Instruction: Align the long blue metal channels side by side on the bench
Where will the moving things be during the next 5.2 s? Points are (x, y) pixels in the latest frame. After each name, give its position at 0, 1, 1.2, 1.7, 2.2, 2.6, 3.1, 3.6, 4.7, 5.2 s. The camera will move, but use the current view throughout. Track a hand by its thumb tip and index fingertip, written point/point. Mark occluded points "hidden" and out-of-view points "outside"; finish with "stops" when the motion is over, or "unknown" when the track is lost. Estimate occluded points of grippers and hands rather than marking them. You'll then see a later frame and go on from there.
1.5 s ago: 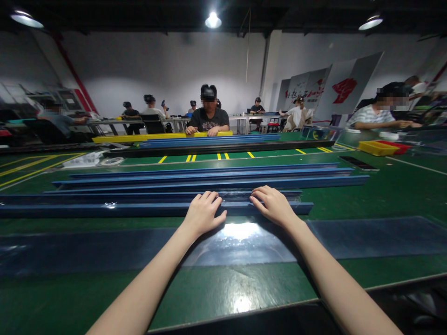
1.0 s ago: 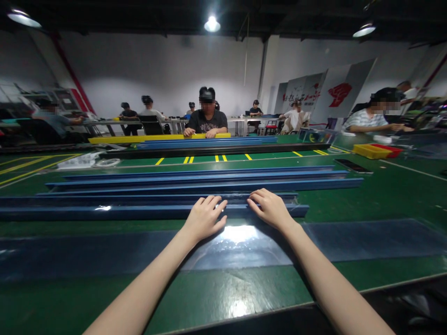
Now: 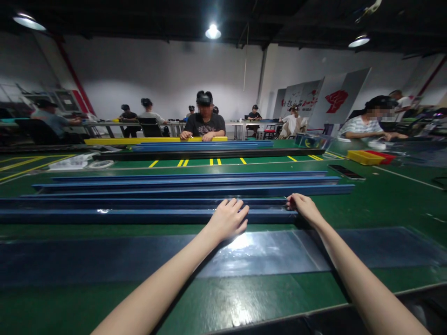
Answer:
left hand: (247, 220)/(247, 210) (238, 217)/(241, 207) (238, 217)/(242, 208) (238, 217)/(240, 210) (238, 216)/(240, 210) (237, 216)/(238, 211) stops
right hand: (291, 196)/(288, 201) (287, 201)/(291, 207) (288, 201)/(292, 207) (287, 201)/(289, 204) (287, 201)/(290, 206) (287, 203)/(289, 208) (286, 205)/(289, 209) stops

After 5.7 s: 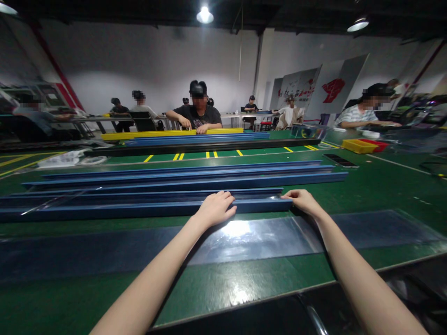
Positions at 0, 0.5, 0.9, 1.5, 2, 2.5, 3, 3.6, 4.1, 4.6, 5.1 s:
left hand: (235, 207)/(233, 204) (235, 207)/(234, 202) (235, 208)/(233, 204) (235, 208)/(230, 204) (235, 208)/(228, 205) (235, 208)/(228, 205) (230, 209)/(226, 205) (229, 209)/(227, 205) (229, 208)/(226, 206) (229, 207)/(224, 207) (229, 207)/(226, 204)

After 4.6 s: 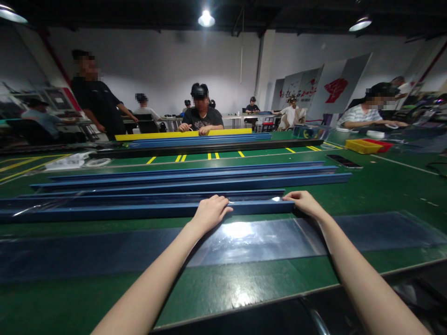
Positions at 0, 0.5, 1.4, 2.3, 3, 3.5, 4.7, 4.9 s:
long blue metal channel: (149, 206) (148, 204) (145, 206) (142, 206) (156, 206) stops
right hand: (283, 198)/(283, 202) (284, 198)/(284, 202) (277, 192)/(283, 201) (249, 194)/(255, 200) (274, 192)/(280, 202) stops

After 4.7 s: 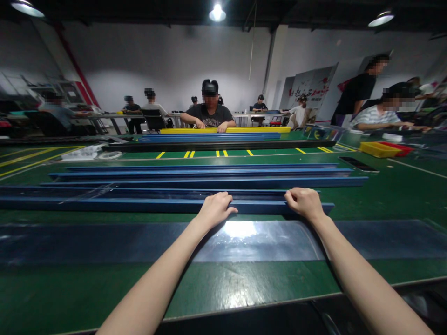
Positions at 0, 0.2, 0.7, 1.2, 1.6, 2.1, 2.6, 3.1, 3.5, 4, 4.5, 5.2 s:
right hand: (287, 192)/(292, 203) (286, 192)/(291, 203) (283, 193)/(290, 203) (262, 193)/(266, 201) stops

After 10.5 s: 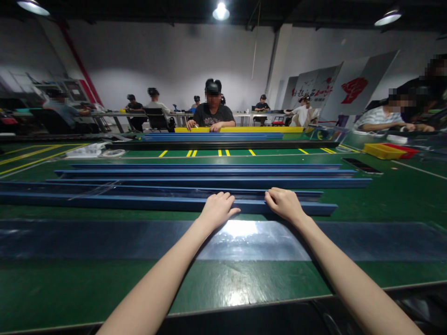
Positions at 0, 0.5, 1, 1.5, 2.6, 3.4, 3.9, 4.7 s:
long blue metal channel: (172, 198) (172, 198) (172, 198) (172, 198) (172, 198) (189, 199) (198, 199) (196, 199)
right hand: (266, 193)/(269, 202) (266, 194)/(269, 202) (266, 193)/(269, 202) (266, 193)/(269, 202) (266, 193)/(270, 201) (287, 191)/(292, 201) (295, 192)/(300, 201) (268, 191)/(271, 200)

